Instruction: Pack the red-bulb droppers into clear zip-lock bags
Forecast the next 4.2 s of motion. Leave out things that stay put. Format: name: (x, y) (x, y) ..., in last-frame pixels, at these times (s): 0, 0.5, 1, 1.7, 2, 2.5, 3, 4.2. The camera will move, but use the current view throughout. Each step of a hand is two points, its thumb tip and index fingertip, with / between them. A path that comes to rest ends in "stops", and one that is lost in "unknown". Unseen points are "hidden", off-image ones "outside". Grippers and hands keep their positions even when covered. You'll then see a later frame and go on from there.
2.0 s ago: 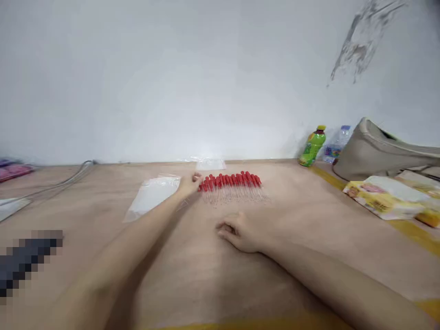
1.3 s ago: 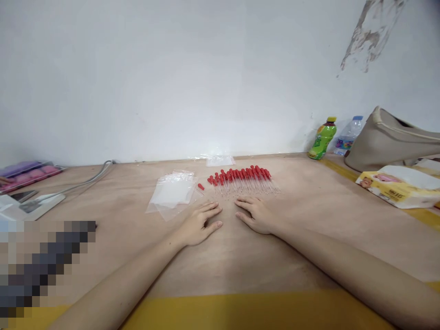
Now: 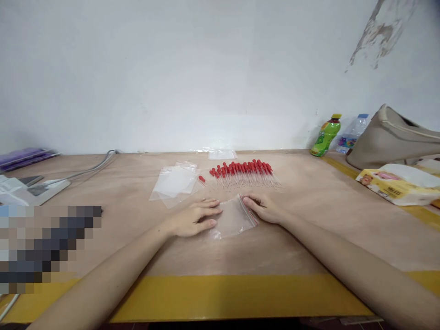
clear zip-lock bag: (231, 218) (229, 214) (229, 214) (229, 211) (229, 211) (231, 211) (229, 210) (230, 206)
red-bulb dropper: (206, 184) (206, 184) (206, 184) (206, 184) (206, 184) (206, 184) (206, 184) (236, 151)
left hand: (217, 222)/(226, 211) (220, 222)/(229, 213) (218, 220)/(230, 213) (213, 218)/(229, 211) (217, 221)/(229, 216) (218, 222)/(229, 216) (216, 219)/(223, 199) (216, 216)/(223, 205)
right hand: (245, 200)/(238, 199) (249, 206)/(241, 201) (249, 211)/(247, 213) (250, 214)/(242, 203) (250, 207)/(248, 208) (249, 210)/(244, 208) (252, 243)/(235, 222) (236, 156)/(243, 148)

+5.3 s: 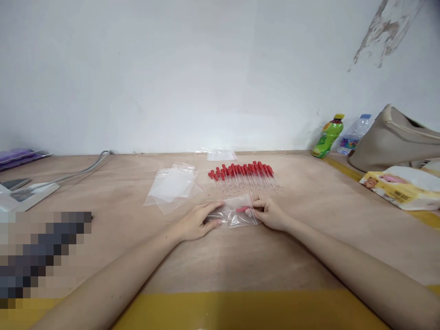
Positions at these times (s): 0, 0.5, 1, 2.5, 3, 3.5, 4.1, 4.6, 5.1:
red-bulb dropper: hidden hidden hidden (249, 171) (262, 194) (239, 211) (235, 222) stops
left hand: (221, 221)/(227, 204) (218, 217)/(219, 215) (218, 219)/(222, 215) (218, 219)/(223, 215) (218, 219)/(223, 208) (220, 219)/(225, 208) (219, 219)/(225, 212) stops
right hand: (246, 211)/(241, 209) (250, 207)/(246, 208) (236, 173)/(235, 173) (249, 167)/(255, 160) (267, 187)/(270, 185) (253, 207)/(251, 207) (256, 191)/(256, 191) (245, 164)/(246, 165) (266, 153)/(267, 155)

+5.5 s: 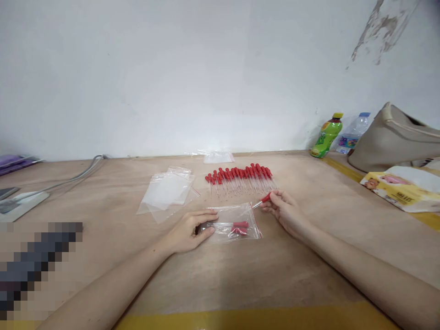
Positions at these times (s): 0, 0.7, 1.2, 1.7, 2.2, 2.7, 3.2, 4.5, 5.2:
clear zip-lock bag: (234, 223) (235, 217) (234, 214) (232, 215) stops
red-bulb dropper: (261, 202) (233, 215) (232, 212) (232, 212) (232, 212) hidden hidden hidden hidden
red-bulb dropper: hidden hidden hidden (250, 173) (266, 173) (250, 202) (235, 213) (230, 213) (230, 213)
red-bulb dropper: hidden hidden hidden hidden hidden hidden hidden (253, 168) (265, 192)
left hand: (213, 230)/(221, 217) (218, 223)/(225, 211) stops
right hand: (270, 192)/(271, 195) (250, 208)/(247, 208) (248, 167)/(249, 169) (249, 171)/(249, 169) (269, 165)/(268, 163) (259, 193)/(261, 192) (251, 209)/(251, 208) (250, 168)/(253, 172) (266, 186)/(271, 186)

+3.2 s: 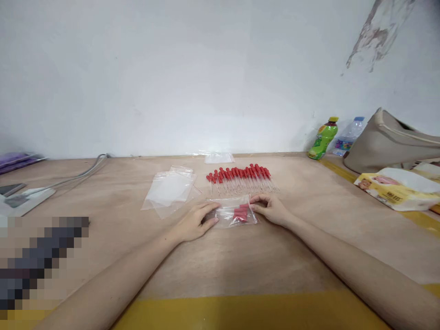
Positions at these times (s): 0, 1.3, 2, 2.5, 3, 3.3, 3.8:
red-bulb dropper: hidden (253, 168) (264, 191) (250, 200) (235, 205) (232, 208) (232, 207)
right hand: (250, 207)/(250, 206) (250, 168)/(252, 172) (265, 185)/(270, 185) (258, 193)/(259, 194) (245, 198)/(247, 200) (246, 204)/(245, 197) (246, 195)/(248, 197)

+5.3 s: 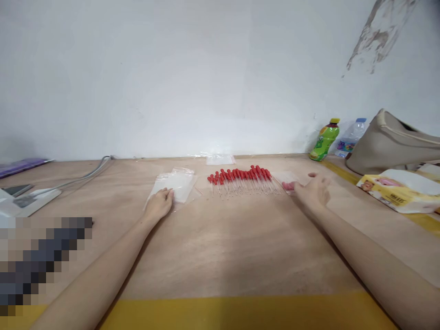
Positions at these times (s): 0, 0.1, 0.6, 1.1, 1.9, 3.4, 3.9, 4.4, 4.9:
clear zip-lock bag: hidden (174, 186) (230, 216) (230, 214) (228, 214) (232, 221) (234, 219) (233, 216) (231, 214)
red-bulb dropper: hidden hidden hidden (258, 175) (241, 210) (228, 219) stops
red-bulb dropper: hidden hidden hidden hidden hidden (237, 177) (239, 169) (265, 191) (247, 204)
right hand: (295, 182)/(310, 176) (283, 181)/(285, 179) (253, 166)/(253, 167) (264, 164)/(265, 166) (253, 212)/(254, 206) (236, 173)/(236, 172) (241, 168)/(242, 163) (268, 182)/(275, 180) (255, 196)/(261, 196)

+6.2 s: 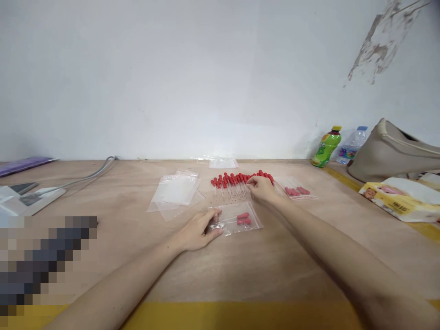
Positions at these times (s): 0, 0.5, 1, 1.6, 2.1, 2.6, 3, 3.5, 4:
red-bulb dropper: hidden (242, 176) (270, 195) (263, 200) (252, 208) (235, 216) (235, 216) hidden hidden
left hand: (222, 230)/(220, 224) (220, 228)/(228, 218) (220, 228)/(228, 218) (221, 228)/(228, 217) (221, 228)/(227, 214) (221, 228)/(226, 215) (221, 228)/(222, 220) (221, 229)/(225, 218) (222, 229)/(226, 218)
right hand: (250, 185)/(248, 184) (242, 173)/(242, 173) (276, 183)/(279, 182) (272, 192)/(277, 191) (258, 205)/(261, 204) (248, 213)/(250, 217) (251, 188)/(249, 189) (233, 182)/(235, 179) (231, 181)/(234, 178)

